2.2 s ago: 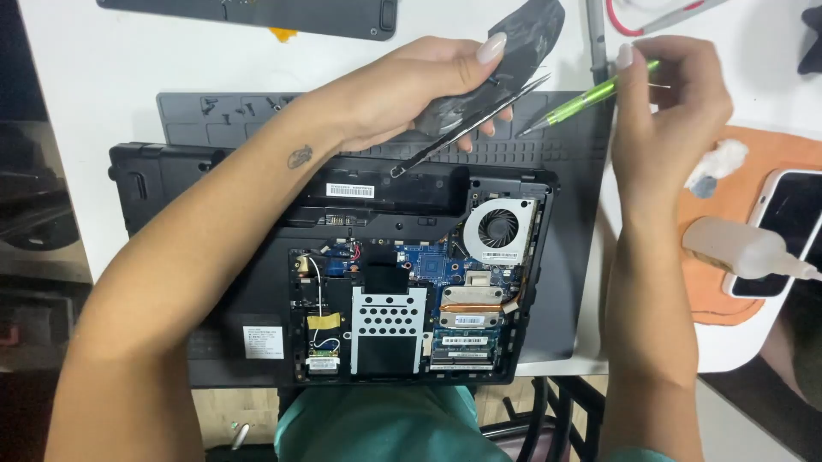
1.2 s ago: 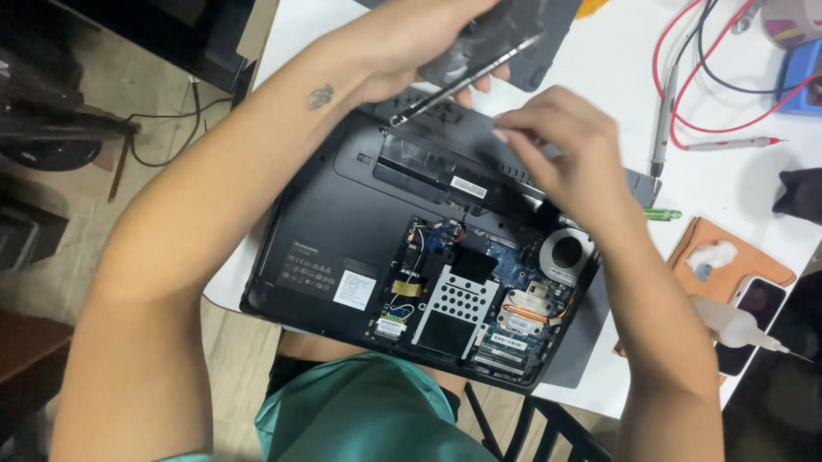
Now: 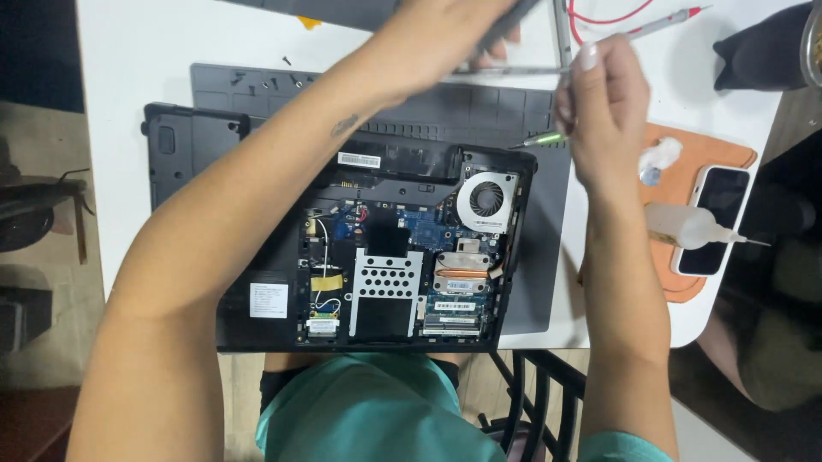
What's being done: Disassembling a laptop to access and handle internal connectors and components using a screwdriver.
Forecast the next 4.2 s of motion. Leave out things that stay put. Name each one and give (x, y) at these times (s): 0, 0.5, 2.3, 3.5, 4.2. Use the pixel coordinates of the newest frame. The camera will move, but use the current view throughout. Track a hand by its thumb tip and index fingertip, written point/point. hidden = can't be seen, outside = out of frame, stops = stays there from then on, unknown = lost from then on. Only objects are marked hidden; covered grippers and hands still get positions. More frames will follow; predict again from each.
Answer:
green precision screwdriver: (550, 139) (550, 139) (530, 193) (455, 196) (435, 200)
dark curved magnet piece: (507, 23) (518, 70) (503, 81) stops
metal tweezers: (511, 71) (570, 39) hidden (466, 40) hidden
left hand: outside/(515, 31) (508, 115)/(495, 46) (377, 268)/(364, 306) (367, 195)/(373, 186) (382, 186)/(374, 182)
right hand: (589, 49)/(582, 82) (605, 37)/(602, 78) (557, 197)/(545, 178) (456, 202)/(472, 193) (428, 204)/(445, 188)

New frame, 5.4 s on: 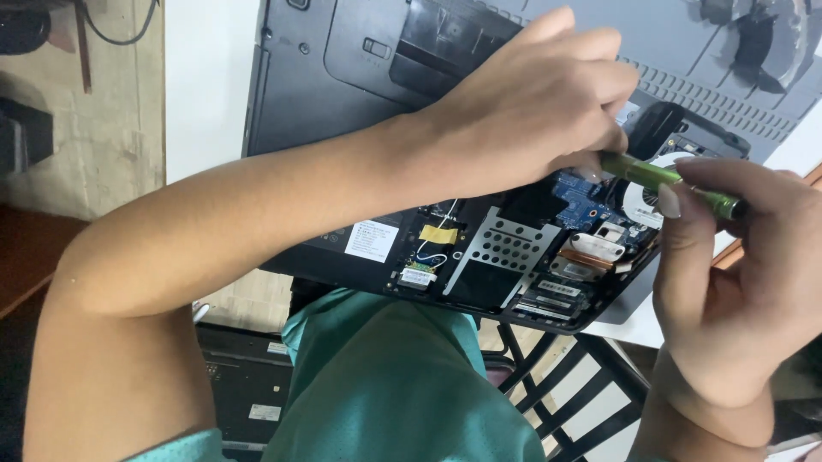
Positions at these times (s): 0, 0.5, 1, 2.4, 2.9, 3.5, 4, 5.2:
green precision screwdriver: (668, 184) (733, 218) (702, 200) (666, 199) (744, 186) (655, 208) (642, 187) (642, 189)
left hand: (615, 150)/(592, 146) (589, 89)/(566, 107) (554, 82)/(530, 117) (563, 112)/(544, 121) (531, 189)/(516, 145) (536, 179)/(520, 142) (550, 148)/(543, 130) (556, 108)/(533, 141)
right hand: (682, 185)/(698, 170) (786, 235)/(776, 223) (741, 211)/(744, 205) (677, 217)/(706, 190) (789, 206)/(783, 186) (639, 224)/(654, 200) (632, 186)/(667, 159) (650, 188)/(675, 184)

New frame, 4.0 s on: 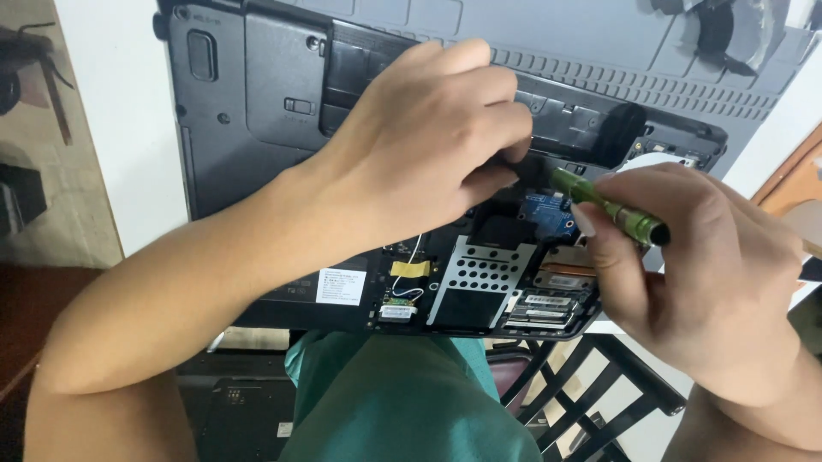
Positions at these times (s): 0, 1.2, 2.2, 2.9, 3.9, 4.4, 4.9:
green precision screwdriver: (606, 207) (604, 215) (622, 234) (640, 224) (676, 219) (676, 217) hidden
left hand: (510, 168)/(498, 153) (509, 126)/(489, 164) (508, 205)/(505, 183) (512, 230)/(503, 187) (507, 258)/(466, 209) (500, 245)/(476, 196) (495, 245)/(484, 181)
right hand: (596, 206)/(629, 175) (610, 216)/(638, 207) (625, 241)/(651, 228) (628, 227)/(644, 204) (729, 251)/(692, 226) (712, 224)/(676, 250) unknown

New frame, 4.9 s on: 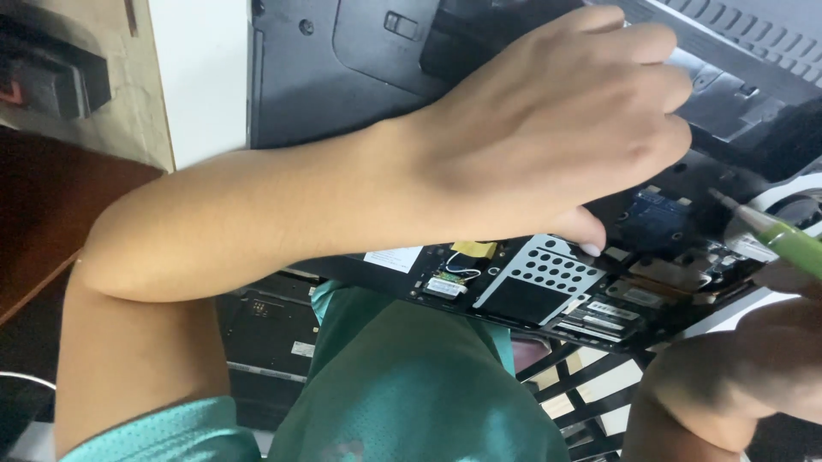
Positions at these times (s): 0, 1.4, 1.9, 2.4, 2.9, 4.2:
green precision screwdriver: hidden outside (817, 269) (820, 269) (787, 276) hidden
left hand: (591, 236)/(609, 157) (625, 163)/(603, 177) (652, 119)/(597, 178) (640, 129)/(597, 178) (669, 121)/(649, 162) (707, 168)/(688, 205)

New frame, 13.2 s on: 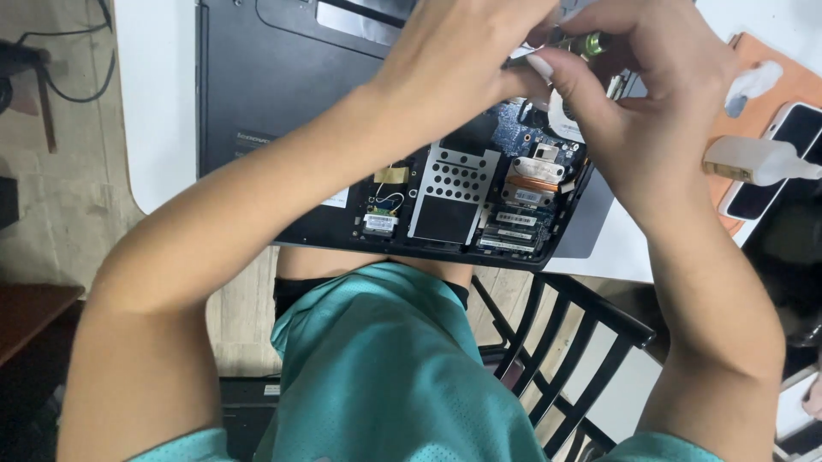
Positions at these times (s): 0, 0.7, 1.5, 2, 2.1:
green precision screwdriver: (575, 46) (631, 86) (573, 94) (556, 96) (558, 99)
left hand: (548, 85)/(531, 29) (478, 80)/(466, 44) (453, 31)/(437, 60) (461, 33)/(437, 66) (462, 30)/(439, 66)
right hand: (536, 39)/(570, 38) (654, 89)/(706, 57) (561, 117)/(626, 86) (550, 113)/(601, 85) (548, 114)/(589, 88)

